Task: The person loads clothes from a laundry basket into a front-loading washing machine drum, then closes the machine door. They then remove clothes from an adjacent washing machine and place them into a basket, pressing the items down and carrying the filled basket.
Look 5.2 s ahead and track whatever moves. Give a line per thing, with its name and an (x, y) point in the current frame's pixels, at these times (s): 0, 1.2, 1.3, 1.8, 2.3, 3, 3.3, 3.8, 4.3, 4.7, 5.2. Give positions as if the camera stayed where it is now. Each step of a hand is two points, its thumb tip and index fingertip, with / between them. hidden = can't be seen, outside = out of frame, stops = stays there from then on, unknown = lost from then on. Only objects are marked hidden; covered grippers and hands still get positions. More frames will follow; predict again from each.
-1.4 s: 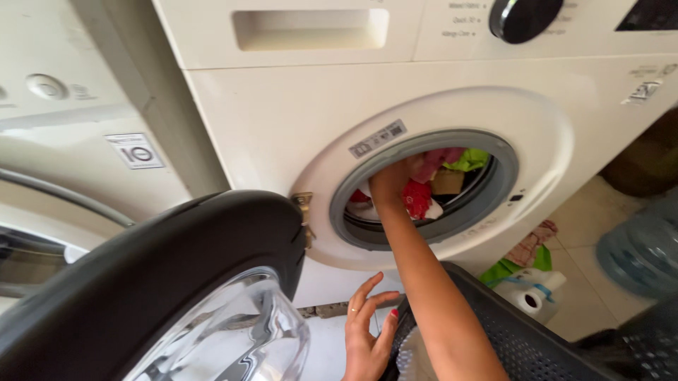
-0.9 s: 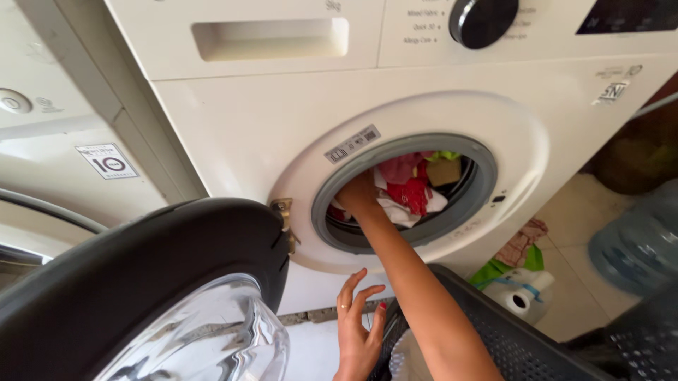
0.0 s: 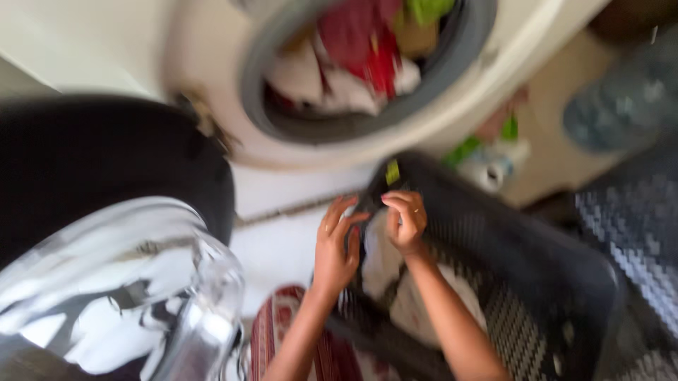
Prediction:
bunch of white socks: (413, 291) (411, 289) (409, 286) (390, 279) (376, 266) (428, 244) (459, 284) (381, 141) (372, 5) (351, 22) (323, 44)
left hand: (351, 232)/(362, 216) (368, 293)/(370, 254) (377, 305)/(382, 253) (357, 288)/(355, 268) (356, 278)/(344, 254) (432, 304)/(407, 228) (445, 260)/(441, 229) (371, 190)/(326, 153) (335, 202)/(329, 180) (344, 198)/(339, 181) (357, 201)/(347, 178)
right hand: (394, 202)/(386, 198) (397, 296)/(402, 282) (380, 302)/(386, 287) (448, 288)/(455, 277) (378, 272)/(382, 258) (431, 269)/(431, 258) (471, 264)/(486, 240) (406, 138)/(419, 115) outside outside (395, 78)/(410, 63)

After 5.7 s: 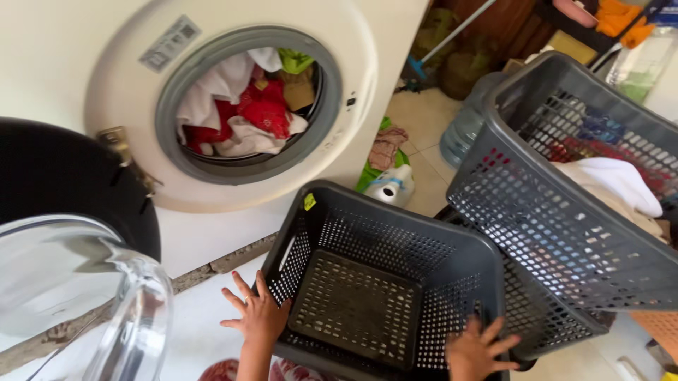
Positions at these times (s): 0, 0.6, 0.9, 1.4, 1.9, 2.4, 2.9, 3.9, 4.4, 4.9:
black laundry basket with yellow sticker: (379, 291) (382, 301) (369, 312) outside outside outside stops
black-rimmed washer door: (74, 270) (74, 270) (74, 270) (74, 270) (74, 270) (155, 315) (265, 256) (285, 160) (298, 154) (302, 158)
left hand: (292, 302)/(256, 271) (296, 310)/(248, 281) (278, 346)/(240, 314) outside/(297, 374) (291, 334)/(231, 260) outside (252, 342)/(207, 279) (274, 172)/(252, 111) (179, 278)/(135, 221) outside
right hand: (447, 336)/(472, 320) (473, 332)/(483, 338) (456, 358)/(452, 351) outside (506, 365)/(491, 349) (164, 337)/(170, 315) (304, 278)/(306, 207) (281, 68)/(321, 78) (318, 105)/(356, 93) outside/(64, 373)

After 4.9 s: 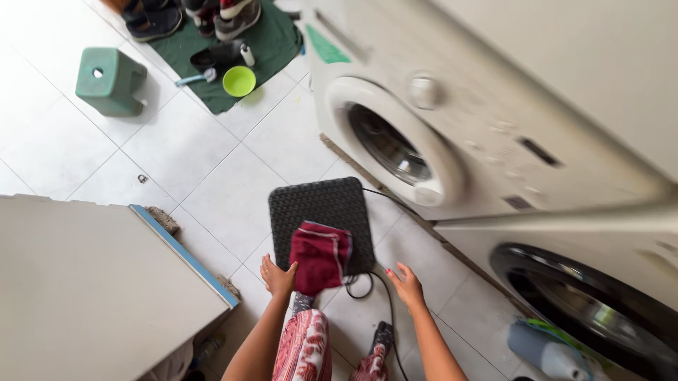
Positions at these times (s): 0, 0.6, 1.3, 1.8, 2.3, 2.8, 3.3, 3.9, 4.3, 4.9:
black woven plastic stool: (321, 228) (308, 215) (314, 246) (238, 182) (205, 158) (148, 137) (231, 190) stops
maroon cloth: (319, 257) (292, 238) (277, 278) (206, 206) (172, 168) (105, 141) (116, 136) stops
left hand: (299, 257)/(264, 247) (263, 213)/(266, 225) (236, 235)/(233, 237) (171, 170)/(163, 179) (152, 133)/(144, 146) (157, 139)/(124, 128) (320, 219)/(301, 182) outside/(479, 368) outside outside
right hand: (383, 263)/(397, 255) (346, 219)/(354, 218) (368, 279)/(378, 276) (274, 212)/(296, 192) (205, 175)/(230, 162) (178, 165)/(180, 151) (317, 212)/(327, 203) outside outside outside

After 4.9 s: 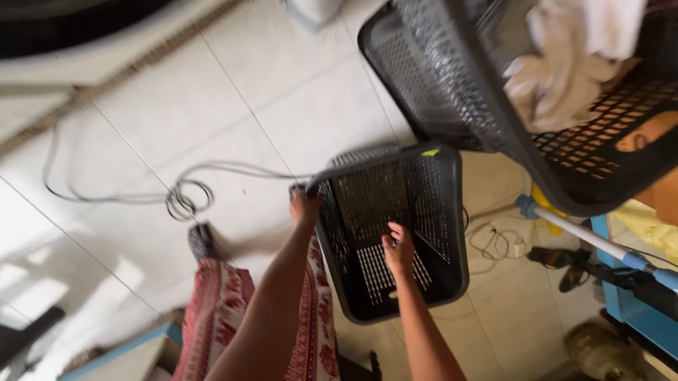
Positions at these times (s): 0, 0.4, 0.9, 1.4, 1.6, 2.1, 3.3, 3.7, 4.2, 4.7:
black laundry basket with yellow sticker: (390, 231) (406, 233) (413, 243) (432, 274) (419, 259) (284, 208) (17, 284) (1, 258) (7, 225) outside
left hand: (326, 192)/(305, 186) (332, 204)/(320, 199) (365, 220)/(358, 215) (343, 280)/(337, 259) (310, 299)/(289, 257) outside outside (34, 300)/(15, 299) (57, 281)/(41, 281) (8, 256)/outside
right hand: (380, 228)/(388, 215) (333, 247)/(357, 226) (358, 260)/(375, 249) (348, 312)/(360, 294) (323, 303)/(332, 283) (301, 287)/(301, 262) (98, 294)/(69, 294) (93, 279)/(74, 282) (106, 272)/(69, 249) outside

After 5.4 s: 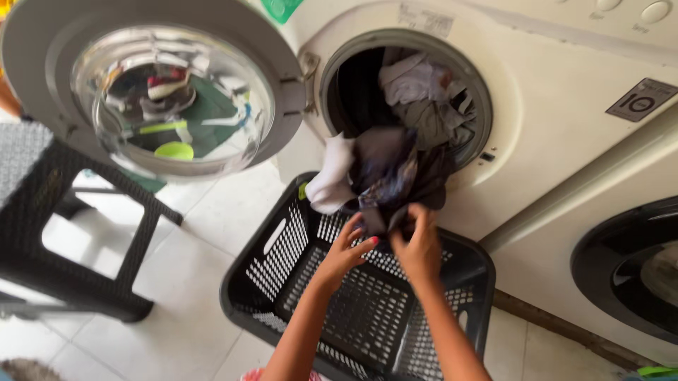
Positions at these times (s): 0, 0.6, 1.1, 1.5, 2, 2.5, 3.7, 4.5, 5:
bunch of navy and white clothes: (379, 178) (344, 306) (344, 306) (344, 306) (344, 306) (344, 306) (344, 306) hidden hidden
light grey garment: (434, 122) (434, 122) (400, 147) (363, 209) (322, 246) (322, 246) (322, 246) hidden hidden
long grey-beige trousers: hidden hidden hidden (434, 122) (426, 122) (396, 156) (387, 218) (376, 241) (348, 283)
dark blue jeans: hidden hidden hidden hidden hidden hidden (367, 120) (367, 120) (378, 130)
left hand: (369, 239)/(356, 216) (365, 243)/(359, 219) (372, 240)/(358, 200) (363, 251)/(363, 243) (372, 247)/(370, 228) (369, 250)/(349, 194) (343, 285)/(357, 272) (349, 251)/(333, 212) (348, 239)/(347, 203)
right hand: (394, 229)/(415, 207) (406, 174)/(411, 166) (381, 212)/(387, 205) (394, 189)/(400, 177) (425, 124)/(420, 108) (368, 236)/(371, 219) (400, 211)/(411, 187) (378, 184)/(372, 167) (368, 151)/(374, 140)

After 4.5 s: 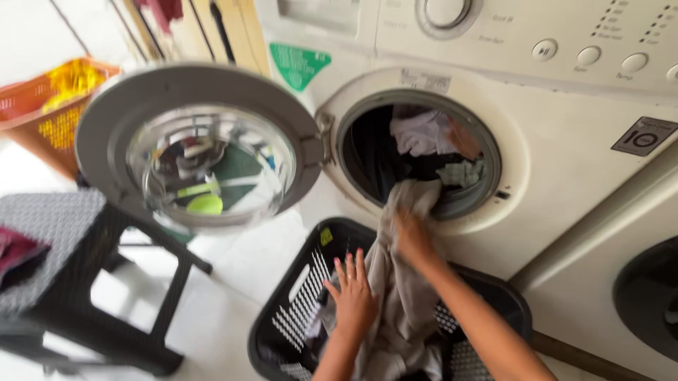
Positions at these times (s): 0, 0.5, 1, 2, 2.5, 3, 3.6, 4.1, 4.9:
long grey-beige trousers: (400, 286) (374, 331) (374, 331) (374, 331) (374, 331) hidden hidden hidden hidden
dark blue jeans: (381, 164) (395, 174) (378, 210) (397, 220) (396, 274) (387, 309) stops
small white garment: (421, 133) (421, 133) (421, 133) (421, 133) (421, 133) (433, 159) (377, 273) (326, 303) (326, 303)
pale white garment: hidden hidden hidden (395, 137) (395, 137) (395, 137) (395, 137) (406, 144) (385, 147)
left hand: (375, 295)/(356, 255) (374, 283)/(370, 245) (358, 260)/(342, 236) (364, 252)/(359, 224) (366, 270)/(348, 251) (375, 288)/(362, 257) (370, 281)/(378, 245) (380, 281)/(388, 247) (372, 272)/(382, 242)
right hand: (399, 225)/(392, 209) (387, 194)/(392, 182) (372, 338)/(387, 333) (404, 222)/(425, 197) (389, 368)/(380, 345) (417, 188)/(416, 170) (412, 276)/(403, 277) (402, 176)/(411, 169) (440, 175)/(448, 171)

